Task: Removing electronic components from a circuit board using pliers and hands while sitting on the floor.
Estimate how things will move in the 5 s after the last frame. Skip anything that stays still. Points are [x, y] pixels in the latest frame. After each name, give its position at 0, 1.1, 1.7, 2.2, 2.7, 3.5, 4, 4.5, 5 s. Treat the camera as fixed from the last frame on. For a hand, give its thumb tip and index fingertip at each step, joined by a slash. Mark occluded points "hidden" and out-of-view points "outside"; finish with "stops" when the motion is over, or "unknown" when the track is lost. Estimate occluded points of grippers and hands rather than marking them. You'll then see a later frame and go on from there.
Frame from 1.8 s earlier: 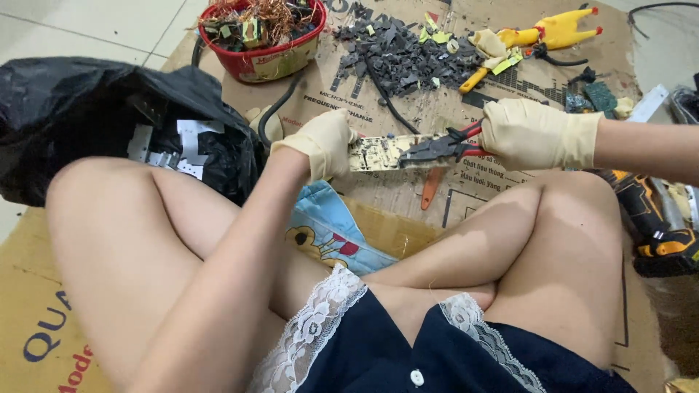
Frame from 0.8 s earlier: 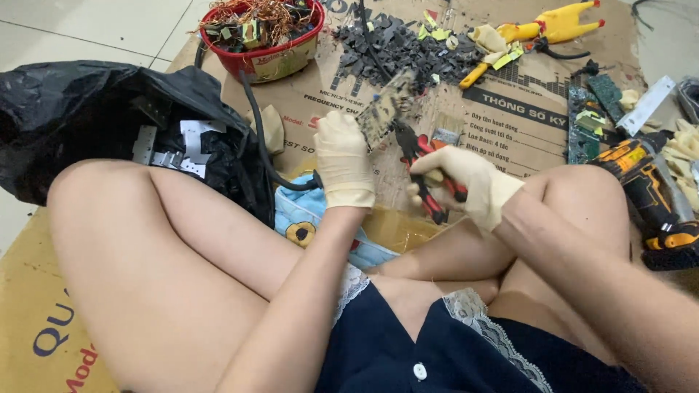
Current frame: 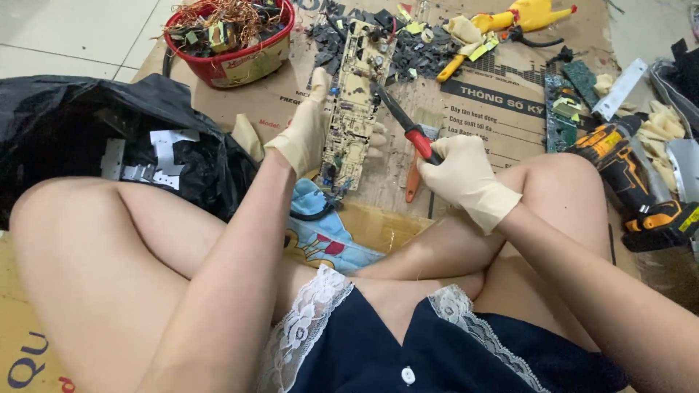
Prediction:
long cream circuit board with black cables: [356, 107] [354, 107] [350, 112] [348, 124] [352, 130] [358, 140] [360, 125] [359, 152] [376, 152]
red and black pliers: [411, 127] [393, 116] [415, 104] [412, 104] [411, 112] [416, 139] [413, 146] [439, 142] [447, 163]
left hand: [317, 70]/[378, 114] [341, 90]/[364, 132] [324, 106]/[349, 143] [326, 99]/[357, 138] [331, 95]/[361, 131] [339, 98]/[362, 135] [342, 99]/[359, 136] [380, 119]/[347, 143] [351, 109]/[332, 113]
right hand: [422, 162]/[426, 170] [404, 151]/[406, 154] [451, 126]/[453, 115] [448, 101]/[455, 100] [445, 109]/[453, 111] [445, 158]/[452, 154] [416, 156]/[423, 166] [442, 168]/[452, 179] [439, 188]/[448, 203]

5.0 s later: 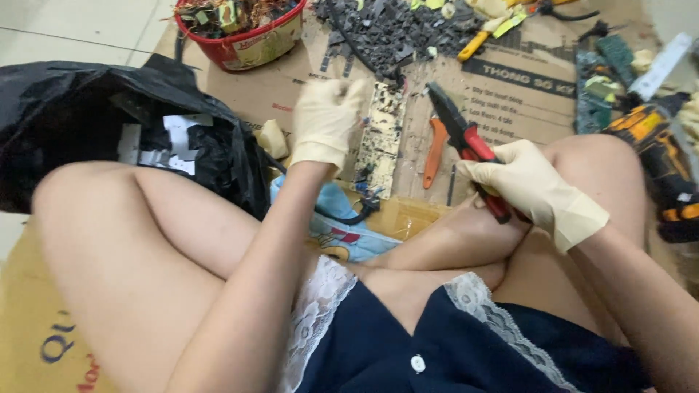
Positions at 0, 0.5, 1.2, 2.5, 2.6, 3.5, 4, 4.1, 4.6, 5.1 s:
red and black pliers: [467, 144] [410, 185] [433, 190] [513, 64] stops
tangled bundle of copper wire: [251, 10] hidden hidden outside outside [159, 16] [205, 31] hidden hidden hidden
left hand: [366, 90]/[348, 95] [370, 132]/[360, 134] [251, 117]/[246, 127] [289, 13]/outside outside [162, 14]/[162, 28] [206, 22]/[203, 17] [205, 15]/[204, 9] outside outside
right hand: [459, 171]/[469, 186] [405, 208]/[412, 227] [411, 174]/[440, 199] [458, 114]/[457, 112] [440, 106]/[438, 104] outside outside outside outside outside

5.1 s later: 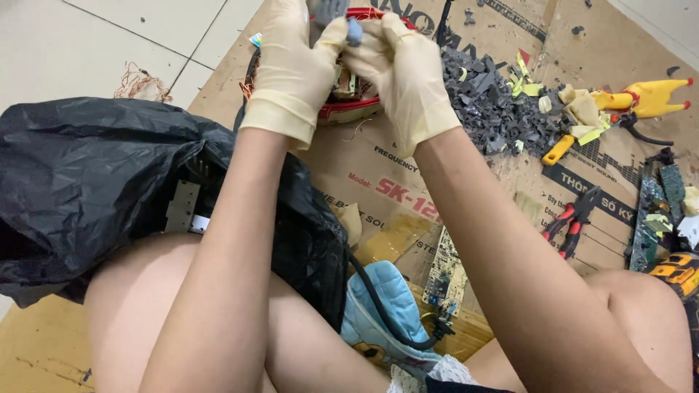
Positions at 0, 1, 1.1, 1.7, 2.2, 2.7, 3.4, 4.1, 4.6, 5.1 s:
gray metal heat sink: [330, 11] [212, 22] [220, 56] [264, 204] stops
small dark circuit board piece: hidden hidden hidden hidden [390, 34] hidden hidden [332, 36] [343, 41] [468, 161]
left hand: [338, 19]/outside [203, 3]/[243, 16] outside/[243, 24] [242, 22]/[216, 74] [332, 58]/[333, 48] [325, 18]/[325, 20] [286, 6]/[305, 10] [311, 26]/[327, 31] [326, 36]/[352, 38] [464, 150]/[459, 165]
right hand: [391, 16]/[364, 22] [368, 19]/[352, 11] [380, 14]/[369, 4] [435, 19]/[426, 9] [406, 31]/[402, 22] outside/[414, 1] [396, 11]/[394, 11] [390, 21]/[388, 32] [396, 29]/[392, 37] [485, 155]/[475, 158]

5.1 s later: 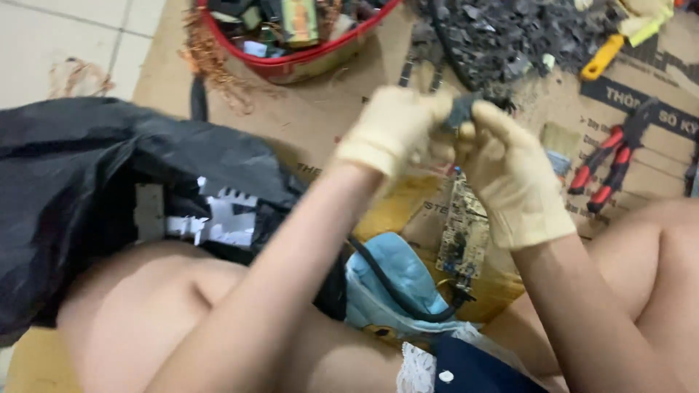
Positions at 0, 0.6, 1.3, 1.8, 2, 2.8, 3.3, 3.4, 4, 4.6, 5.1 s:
long cream circuit board with black cables: [464, 213] [464, 213] [464, 213] [461, 202] [462, 205] [478, 141] [505, 158] [499, 159] stops
small dark circuit board piece: [461, 111] [466, 169] [442, 159] [389, 163] [377, 167] [435, 210] [451, 255] [453, 257] [458, 255] [474, 252] [465, 248]
left hand: [453, 100]/[452, 118] [450, 164]/[449, 179] [433, 158]/[430, 159] [375, 173]/[373, 173] [365, 175]/[365, 181] [417, 227]/[410, 217] [441, 253]/[429, 252] [443, 256]/[431, 256] [448, 254]/[436, 253] [466, 252]/[457, 245] [452, 248]/[444, 244]
right hand: [481, 100]/[469, 106] [501, 182]/[513, 184] [519, 203]/[532, 200] [435, 224]/[469, 228] [429, 232]/[465, 223] [476, 169]/[496, 172] [495, 201]/[493, 192] [486, 211]/[482, 201] [468, 225]/[462, 217] [506, 203]/[500, 199] [485, 178]/[505, 173]

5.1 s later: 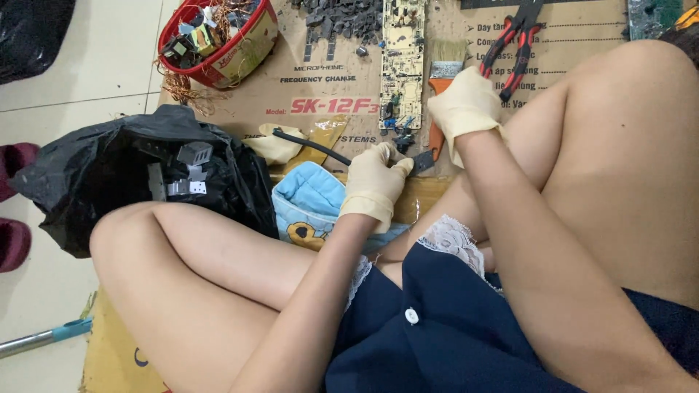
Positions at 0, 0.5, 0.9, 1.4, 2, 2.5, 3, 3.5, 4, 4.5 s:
yellow-handled knife: outside outside outside [384, 60] [361, 137] [339, 158] [341, 158] [341, 154] [338, 149] [333, 138]
small dark circuit board piece: [422, 162] [409, 167] [405, 167] [357, 120] [343, 133] [346, 130] [350, 127] [347, 126] [346, 129] [338, 133]
left hand: [406, 163]/[401, 163] [390, 171]/[382, 175] [387, 171]/[381, 175] [339, 128]/[345, 129] [334, 140]/[332, 135] [333, 136]/[330, 134] [334, 136]/[333, 132] [338, 133]/[338, 125] [341, 136]/[337, 129] [336, 138]/[332, 124]
right hand: [437, 98]/[463, 89] outside outside [394, 128]/[380, 110] [375, 133]/[370, 129] [346, 163]/[340, 125] [353, 160]/[351, 126] [353, 155]/[346, 124] [350, 155]/[348, 124] [353, 143]/[344, 116]

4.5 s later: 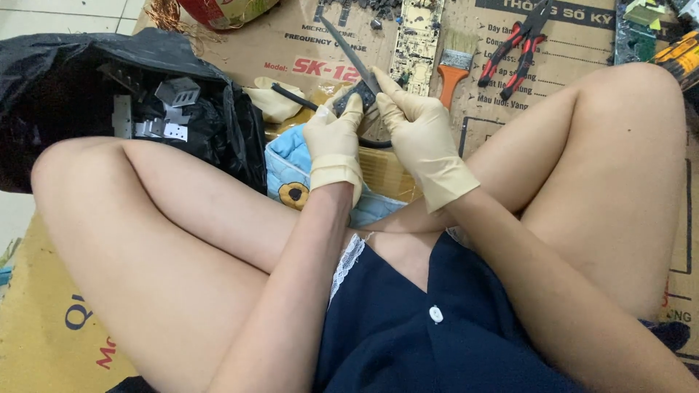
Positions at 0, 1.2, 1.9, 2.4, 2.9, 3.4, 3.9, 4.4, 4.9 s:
yellow-handled knife: [374, 84] [382, 90] [377, 104] [380, 91] [375, 110] [380, 103] [379, 109] [378, 113] [375, 105]
small dark circuit board piece: [355, 98] [359, 102] [369, 84] [348, 103] [357, 95] [367, 94] stops
left hand: [354, 101]/[350, 88] [358, 102]/[358, 92] [361, 99]/[359, 86] [333, 89]/[337, 90] [365, 102]/[356, 93] [367, 104]/[362, 97] stops
right hand: [380, 103]/[376, 73] [391, 98]/[379, 65] [386, 113]/[377, 53] [391, 102]/[375, 76] [382, 116]/[378, 73] [386, 118]/[373, 73] [387, 118]/[381, 80] [384, 117]/[379, 75] [381, 115]/[369, 79]

